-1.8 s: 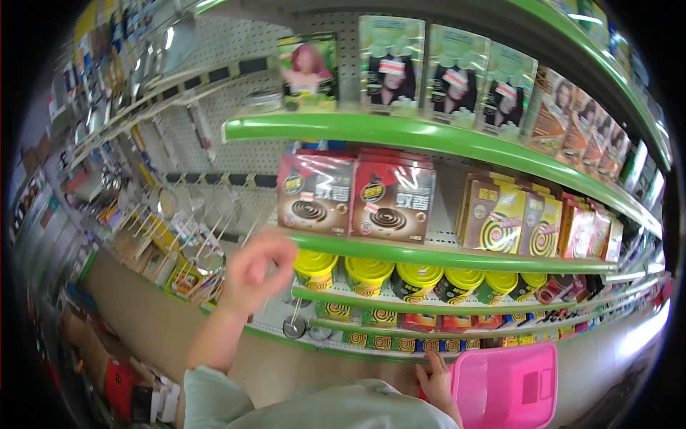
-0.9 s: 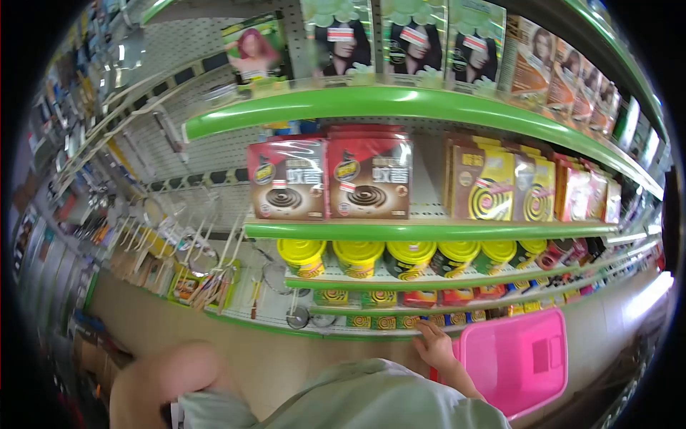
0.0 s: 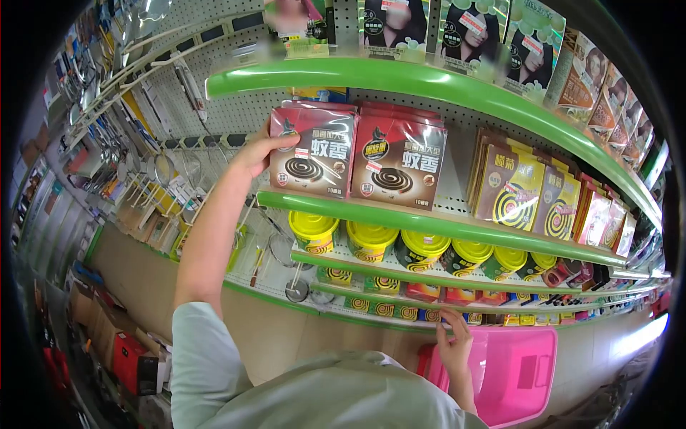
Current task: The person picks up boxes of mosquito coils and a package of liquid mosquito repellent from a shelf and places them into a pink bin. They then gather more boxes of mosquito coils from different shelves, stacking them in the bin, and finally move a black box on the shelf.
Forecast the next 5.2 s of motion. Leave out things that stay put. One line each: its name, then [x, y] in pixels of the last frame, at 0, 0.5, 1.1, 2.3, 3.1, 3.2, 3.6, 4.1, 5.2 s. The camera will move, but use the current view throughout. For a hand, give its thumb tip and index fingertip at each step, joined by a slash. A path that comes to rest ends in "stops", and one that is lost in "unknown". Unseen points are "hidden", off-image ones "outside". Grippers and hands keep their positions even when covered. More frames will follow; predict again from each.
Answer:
stack of red and brown mosquito coil boxes: [312, 150] [307, 150] [258, 135] [433, 314] [500, 379] [485, 378] [465, 361] [452, 366] [465, 361]
left hand: [296, 140]/[295, 119] [289, 142]/[292, 127] [232, 132]/[245, 126] [417, 334]/[411, 279] [442, 344]/[451, 323] [436, 341]/[443, 324] [410, 337]/[416, 322] [387, 317]/[390, 304] [349, 206]/[328, 169]
right hand: [442, 327]/[445, 315] [439, 330]/[442, 320] [441, 328]/[442, 318] [429, 353]/[476, 300] [500, 382]/[524, 375] [487, 380]/[511, 371] [466, 361]/[479, 347] [458, 358]/[466, 347] [505, 353]/[515, 348]

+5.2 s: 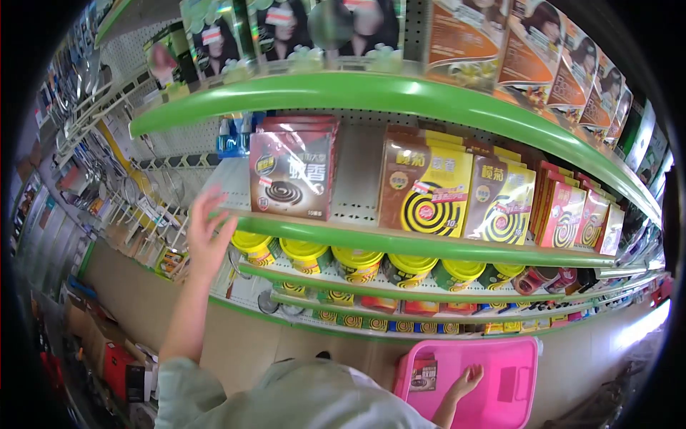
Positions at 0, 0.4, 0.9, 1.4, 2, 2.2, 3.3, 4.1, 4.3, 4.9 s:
stack of red and brown mosquito coil boxes: [292, 169] [293, 170] [293, 168] [290, 169] [276, 171] [271, 173] [420, 339] [503, 401] [497, 402] [445, 399]
stack of red and brown mosquito coil boxes: hidden hidden hidden hidden [278, 123] [278, 123] [286, 148] [293, 156] stops
left hand: [235, 221]/[216, 189] [261, 171]/[242, 138] [273, 161]/[262, 120] [269, 165]/[255, 124] [256, 187]/[236, 136] [252, 194]/[229, 140] [262, 134]/[266, 151] [275, 144]/[275, 155] [274, 142]/[274, 154] [273, 140]/[262, 156]
right hand: [468, 369]/[480, 364] [391, 341]/[405, 319] [295, 178]/[349, 149] [292, 186]/[336, 149] [284, 202]/[324, 153] [282, 208]/[322, 153] [428, 376]/[446, 356] [495, 416]/[508, 409] [492, 414]/[504, 411] [446, 403]/[457, 407]

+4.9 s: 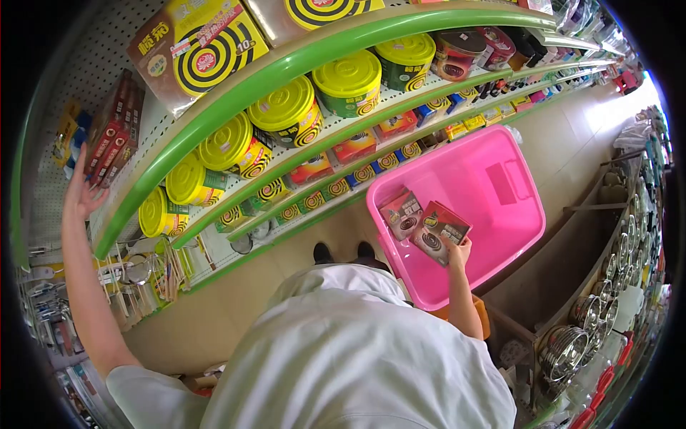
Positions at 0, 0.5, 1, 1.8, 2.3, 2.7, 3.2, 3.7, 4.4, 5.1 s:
stack of red and brown mosquito coil boxes: [441, 233] [424, 253] [429, 252] [418, 257] [419, 252] [417, 246] stops
stack of red and brown mosquito coil boxes: [114, 131] [114, 134] [112, 133] [111, 133] [111, 136] [112, 135] [104, 139] [106, 142] [102, 234] [436, 210]
left hand: [84, 147]/[97, 161] [87, 148]/[103, 151] [91, 146]/[101, 159] [90, 147]/[100, 161] [88, 147]/[99, 159] [75, 158]/[94, 161] [80, 159]/[94, 150] [81, 161]/[92, 151] [123, 297]/[99, 279] [326, 270]/[319, 227]
right hand: [444, 236]/[460, 234] [428, 262]/[439, 238] [434, 259]/[432, 242] [431, 271]/[434, 267] [432, 241]/[438, 234] [421, 180]/[414, 183] [91, 138]/[125, 95] [88, 133]/[111, 133] [115, 262]/[116, 182] [450, 234]/[448, 220]

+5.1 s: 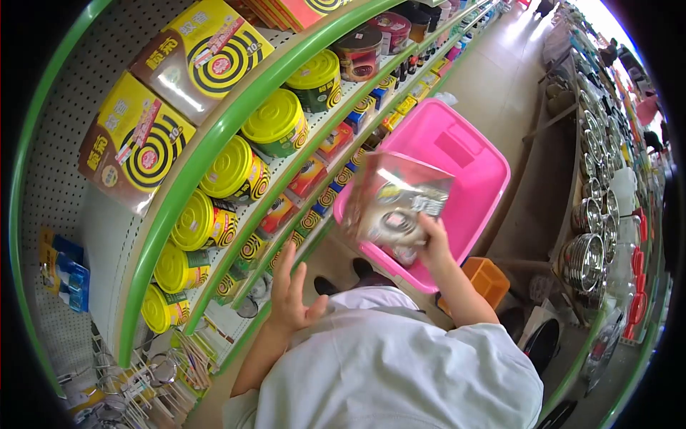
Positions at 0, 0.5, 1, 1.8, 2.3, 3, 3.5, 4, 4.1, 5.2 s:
stack of red and brown mosquito coil boxes: [397, 201] [418, 179] [401, 182] stops
blue and yellow liquid repellent packs: [65, 271] [65, 271] [65, 271] [65, 271] [65, 271] [72, 281] [73, 280] [69, 288] [70, 284] [78, 274]
left hand: [322, 294]/[298, 261] [298, 329]/[285, 316] [303, 350]/[291, 344] [144, 365]/[136, 359] [63, 315]/[63, 314] [52, 286]/[56, 277] [54, 285]/[54, 278] [48, 292]/[48, 287] [48, 291]/[48, 285] [57, 292]/[59, 281]
right hand: [418, 215]/[411, 204] [425, 181]/[424, 181] [409, 182]/[406, 185] [389, 182]/[393, 173] [342, 205]/[343, 192] [355, 226]/[354, 218] [346, 223]/[344, 215] [336, 224]/[333, 215] [336, 224]/[334, 215] [336, 218]/[332, 211]

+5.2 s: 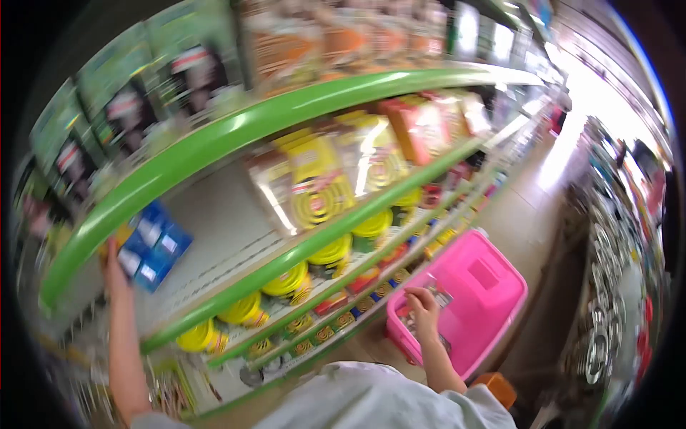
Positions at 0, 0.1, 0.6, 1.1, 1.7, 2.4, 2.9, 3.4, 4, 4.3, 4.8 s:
blue and yellow liquid repellent packs: [148, 245] [149, 251] [179, 296] [358, 343] [436, 336] [464, 273] [457, 272] [459, 265] [452, 274] [449, 279] [455, 275]
left hand: [112, 238]/[115, 232] [110, 243]/[116, 236] [130, 287]/[149, 276] [333, 341]/[326, 317] [434, 334]/[437, 314] [415, 351]/[417, 336] [409, 351]/[416, 336] [409, 348]/[417, 335] [410, 343]/[418, 327] [401, 342]/[411, 323] [406, 343]/[413, 324]
right hand: [410, 297]/[408, 292] [410, 296]/[408, 290] [387, 294]/[383, 288] [428, 353]/[443, 270] [469, 335]/[474, 323] [474, 271]/[475, 271] [467, 269]/[468, 262] [468, 262]/[469, 253] [460, 272]/[463, 258] [457, 277]/[456, 275] [462, 269]/[461, 269]

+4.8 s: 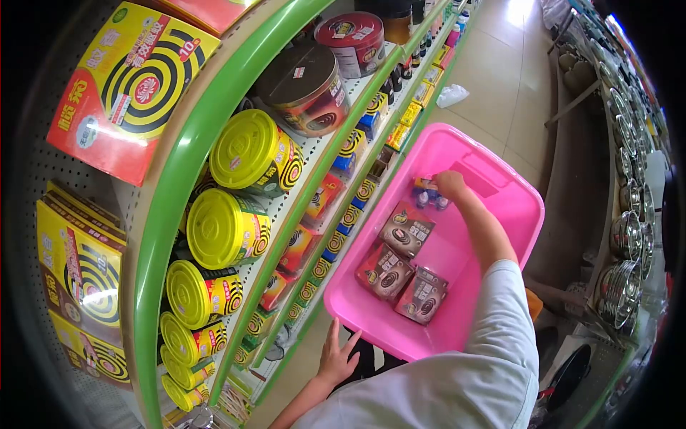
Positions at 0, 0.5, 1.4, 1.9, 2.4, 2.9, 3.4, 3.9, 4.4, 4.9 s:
stack of yellow and brown mosquito coil boxes: [91, 352] [91, 352] [91, 352] [91, 352] [91, 355] [99, 395] outside [336, 411] [374, 368] [393, 357]
left hand: [360, 353]/[361, 331] [361, 351]/[361, 330] [252, 419]/[238, 414] [87, 377]/[83, 347] [89, 382]/[77, 341] [98, 408]/[94, 393] outside outside/[292, 394] [356, 378]/[341, 310] [359, 360]/[343, 319]
right hand: [438, 183]/[436, 183] [435, 178]/[429, 161] [400, 210]/[409, 176] outside/[127, 427] [158, 417]/[120, 412] outside/[130, 426] unknown

